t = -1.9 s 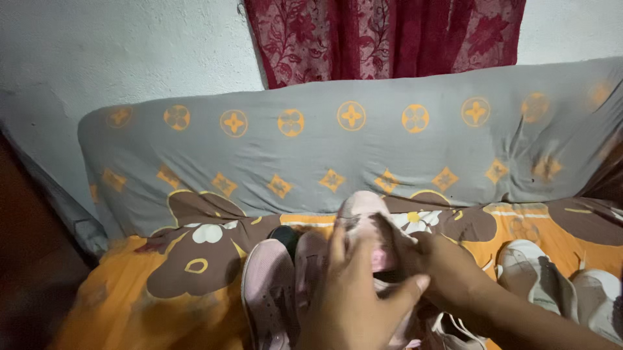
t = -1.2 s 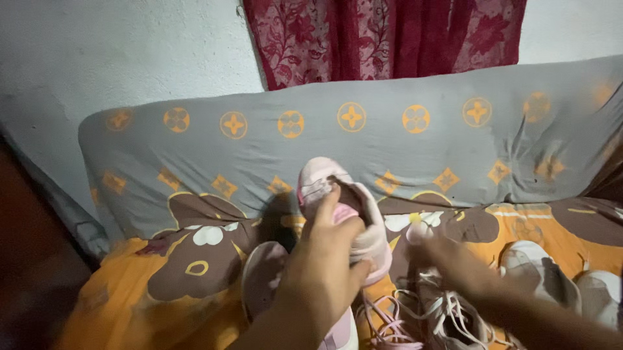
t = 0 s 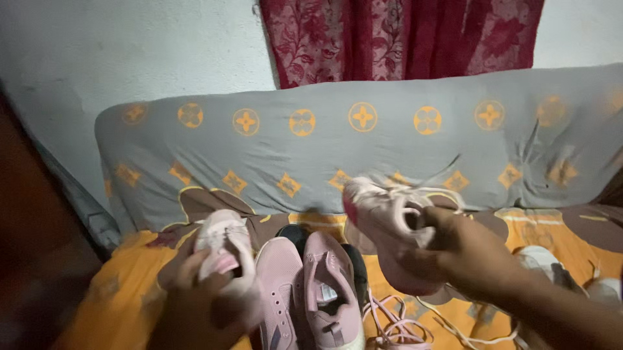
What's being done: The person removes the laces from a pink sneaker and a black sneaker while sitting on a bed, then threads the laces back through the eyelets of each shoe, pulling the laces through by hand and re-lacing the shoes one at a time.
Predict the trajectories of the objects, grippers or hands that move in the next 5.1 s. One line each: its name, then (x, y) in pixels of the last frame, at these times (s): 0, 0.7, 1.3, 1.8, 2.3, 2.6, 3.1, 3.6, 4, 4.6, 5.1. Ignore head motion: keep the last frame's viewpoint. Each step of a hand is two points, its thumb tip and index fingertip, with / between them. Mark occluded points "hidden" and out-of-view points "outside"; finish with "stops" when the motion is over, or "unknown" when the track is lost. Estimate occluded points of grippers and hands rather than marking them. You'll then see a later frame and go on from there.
pale pink sneaker without lace: (228, 258) (344, 245) hidden hidden hidden hidden hidden hidden hidden hidden hidden
pale pink laced sneaker: (394, 228) (395, 216) (338, 201) (328, 255) (332, 249) (332, 229) (334, 215) (330, 215) (332, 230) (349, 230) (368, 272)
pale pink shoelace: (401, 194) (428, 189) (360, 212) (328, 253) (328, 248) (334, 208) hidden (334, 202) (370, 185) (386, 169) (401, 178)
left hand: (273, 301)/(257, 259) (359, 272)/(340, 238) (348, 225)/(355, 216) (331, 267)/(303, 238) (336, 274)/(337, 258) (329, 243)/(317, 226) (343, 220)/(321, 191) (345, 221)/(349, 198) (352, 248)/(324, 193) (355, 218)/(314, 184) (371, 193)/(354, 191)
right hand: (395, 255)/(395, 227) (400, 267)/(420, 252) (352, 255)/(359, 269) (367, 224)/(361, 223) (364, 230)/(361, 232) (366, 206)/(349, 211) (362, 177)/(348, 191) (340, 197)/(344, 212) (366, 145)/(365, 157) (384, 143)/(361, 155) (391, 159)/(375, 169)

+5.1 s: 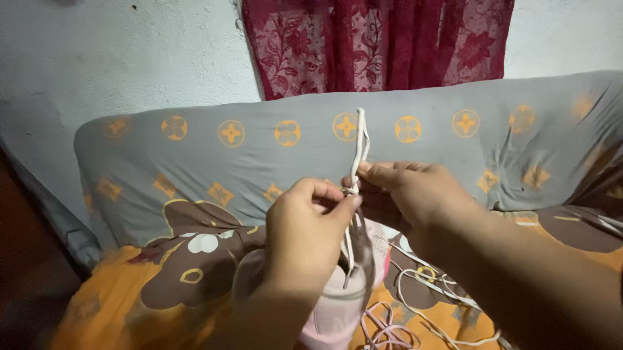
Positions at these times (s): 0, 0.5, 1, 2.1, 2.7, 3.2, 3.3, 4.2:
pale pink laced sneaker: (346, 277) (352, 276) (323, 265) (311, 285) (319, 278) (314, 290) (314, 290) (316, 283)
pale pink shoelace: (354, 191) (349, 193) (321, 181) (320, 226) (326, 221) (324, 232) (326, 232) (327, 223)
left hand: (353, 201)/(337, 199) (349, 201)/(346, 212) (317, 180)/(315, 189) (314, 210)/(308, 202) (309, 218)/(300, 218) (313, 215)/(311, 223) (314, 218)/(310, 225) (317, 208)/(313, 217)
right hand: (371, 167)/(356, 177) (355, 170)/(355, 178) (334, 179)/(328, 171) (325, 218)/(327, 208) (344, 191)/(337, 196) (328, 218)/(321, 207) (331, 221)/(321, 208) (327, 198)/(324, 190)

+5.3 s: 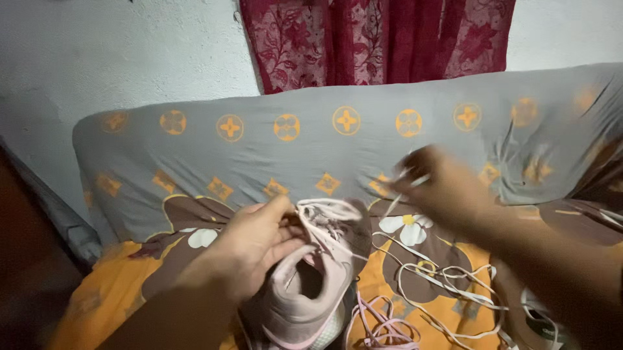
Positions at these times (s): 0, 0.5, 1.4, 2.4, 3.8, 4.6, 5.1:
pale pink laced sneaker: (313, 277) (316, 274) (331, 284) (365, 254) (269, 253) (357, 236) (337, 206)
pale pink shoelace: (331, 214) (326, 212) (321, 231) (360, 153) (279, 236) (345, 222) (332, 186)
left hand: (291, 204)/(299, 216) (308, 207)/(321, 217) (311, 210)/(314, 217) (272, 133)/(287, 138) (210, 119)/(219, 111) (290, 150)/(296, 155) (300, 215)/(283, 184)
right hand: (388, 187)/(410, 175) (348, 171)/(340, 185) (355, 216)/(361, 194) (423, 183)/(432, 187) (428, 273)/(444, 289) (390, 249)/(392, 249) (372, 224)/(384, 197)

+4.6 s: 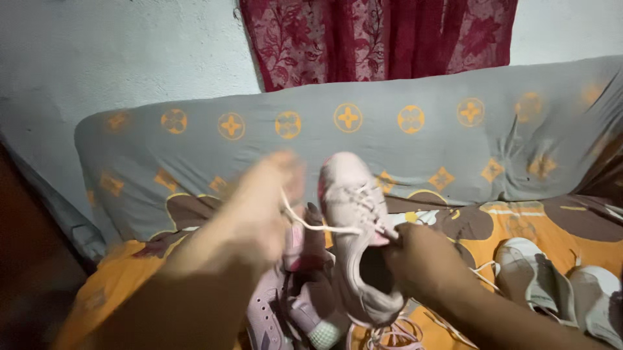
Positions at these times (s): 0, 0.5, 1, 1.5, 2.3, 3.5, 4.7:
pale pink laced sneaker: (358, 235) (338, 205) (353, 235) (357, 228) (371, 224) (362, 223) (339, 215)
pale pink shoelace: (346, 222) (333, 186) (363, 197) (339, 188) (331, 205) (345, 182) (337, 174)
left hand: (289, 150)/(296, 155) (300, 215)/(283, 183) (362, 202)/(351, 191) (300, 157)/(312, 171) (286, 172)/(299, 211) (348, 193)/(315, 198) (309, 182)/(292, 186)
right hand: (392, 249)/(394, 248) (373, 223)/(385, 196) (375, 209)/(390, 196) (395, 206)/(413, 194) (411, 200)/(426, 198) (396, 199)/(416, 206) (373, 158)/(360, 172)

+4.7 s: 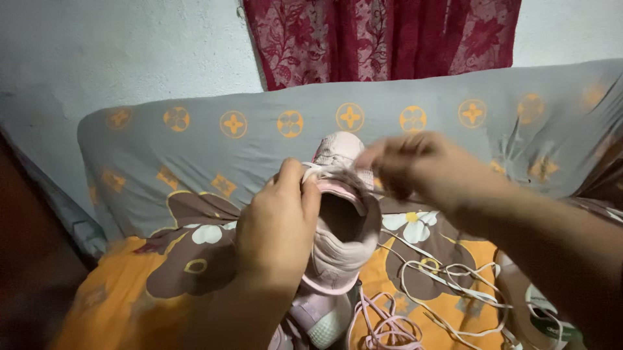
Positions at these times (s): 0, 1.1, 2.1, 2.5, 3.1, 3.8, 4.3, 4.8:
pale pink laced sneaker: (341, 212) (238, 173) (354, 164) (352, 185) (364, 212) (389, 211) (347, 172) (322, 117)
pale pink shoelace: (339, 171) (285, 167) (359, 140) (347, 163) (350, 192) (322, 205) (345, 169) (320, 112)
left hand: (311, 179)/(294, 183) (196, 186)/(196, 192) (372, 176)/(362, 164) (321, 140)/(332, 143) (314, 153)/(323, 175) (184, 117)/(191, 130) (355, 201)/(348, 206) (328, 175)/(306, 129)
right hand: (375, 155)/(362, 169) (451, 157)/(432, 154) (376, 201)/(389, 209) (388, 214)/(403, 189) (409, 242)/(416, 211) (419, 244)/(428, 224) (378, 213)/(394, 188) (361, 161)/(374, 132)

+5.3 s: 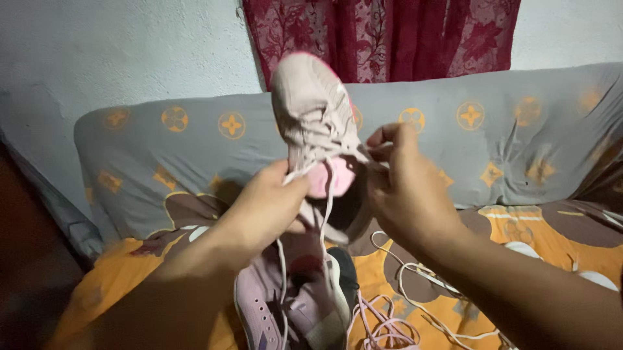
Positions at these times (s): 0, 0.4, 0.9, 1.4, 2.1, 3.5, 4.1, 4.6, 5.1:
pale pink laced sneaker: (319, 146) (327, 170) (312, 160) (322, 142) (314, 156) (318, 144) (332, 135) (344, 147) (348, 130)
pale pink shoelace: (323, 144) (327, 155) (317, 159) (329, 129) (317, 124) (314, 123) (331, 121) (343, 132) (350, 111)
left hand: (315, 171)/(322, 175) (306, 173)/(301, 185) (308, 186)/(295, 164) (294, 170)/(289, 151) (266, 170)/(265, 159) (292, 162)/(291, 145) (310, 159)/(300, 138) (339, 150)/(331, 124) (349, 125)/(342, 118)
right hand: (372, 168)/(381, 140) (355, 170)/(358, 160) (321, 161)/(332, 152) (365, 116)/(353, 119) (375, 81)/(351, 87) (336, 167)/(356, 168) (368, 173)/(373, 174) (373, 170)/(370, 172) (388, 151)/(382, 156)

